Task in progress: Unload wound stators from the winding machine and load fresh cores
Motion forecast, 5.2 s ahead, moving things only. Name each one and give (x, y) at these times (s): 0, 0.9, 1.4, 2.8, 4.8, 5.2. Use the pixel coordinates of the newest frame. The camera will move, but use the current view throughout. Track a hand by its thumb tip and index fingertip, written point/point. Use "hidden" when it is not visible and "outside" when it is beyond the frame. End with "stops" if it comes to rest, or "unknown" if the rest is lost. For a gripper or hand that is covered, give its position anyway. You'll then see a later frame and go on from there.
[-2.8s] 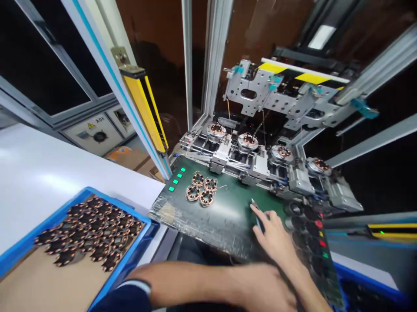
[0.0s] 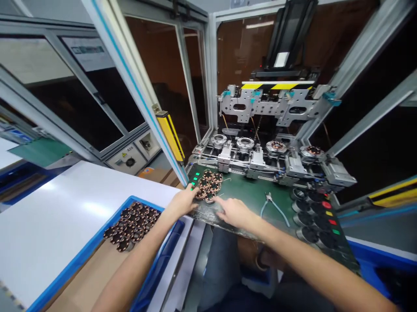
copper-wound stator: (277, 146) (275, 146) (241, 177) (197, 201) stops
copper-wound stator: (313, 151) (321, 139) (326, 132) (207, 206) stops
bare black stator core: (309, 236) (309, 236) (309, 236) (307, 235) (278, 138) (276, 140)
bare black stator core: (328, 240) (328, 240) (328, 240) (342, 257) (312, 148) (312, 148)
left hand: (197, 203)/(200, 192) (284, 155)/(275, 145) (246, 191)/(235, 189) (309, 248)/(313, 235) (280, 148)/(282, 138) (288, 133)/(282, 131)

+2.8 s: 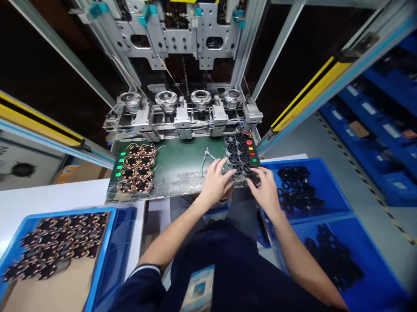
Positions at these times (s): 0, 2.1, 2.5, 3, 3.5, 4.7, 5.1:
bare black stator core: (235, 172) (200, 86) (199, 90) (202, 91) (200, 96) stops
bare black stator core: (254, 178) (233, 93) stops
bare black stator core: (233, 159) (233, 159) (233, 159) (233, 159) (229, 159) (108, 82) (125, 92)
bare black stator core: (245, 160) (245, 160) (245, 160) (245, 160) (243, 163) (159, 84) (160, 88)
left hand: (233, 182)/(235, 171) (202, 98)/(204, 85) (206, 76)/(203, 76) (212, 72)/(207, 81) (236, 167)/(237, 161) (118, 91)/(109, 74) (124, 103)/(125, 86)
right hand: (249, 179)/(250, 169) (212, 72)/(218, 75) (209, 80)/(212, 90) (215, 73)/(215, 80) (244, 166)/(244, 159) (161, 93)/(152, 79) (164, 98)/(155, 89)

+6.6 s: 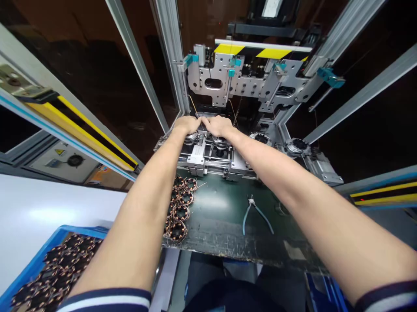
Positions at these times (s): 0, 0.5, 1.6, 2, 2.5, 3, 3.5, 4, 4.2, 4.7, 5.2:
left hand: (204, 118)/(197, 124) (206, 120)/(197, 123) (258, 249)/(256, 239) (255, 245)/(252, 235) (263, 250)/(259, 237) (283, 255)/(278, 246) (278, 270)/(281, 266) (207, 259)/(212, 246) (202, 252)/(205, 237) (202, 249)/(205, 238) (201, 246)/(207, 242)
right hand: (199, 117)/(204, 125) (242, 111)/(240, 114) (332, 257)/(332, 239) (324, 255)/(325, 238) (333, 270)/(338, 258) unknown

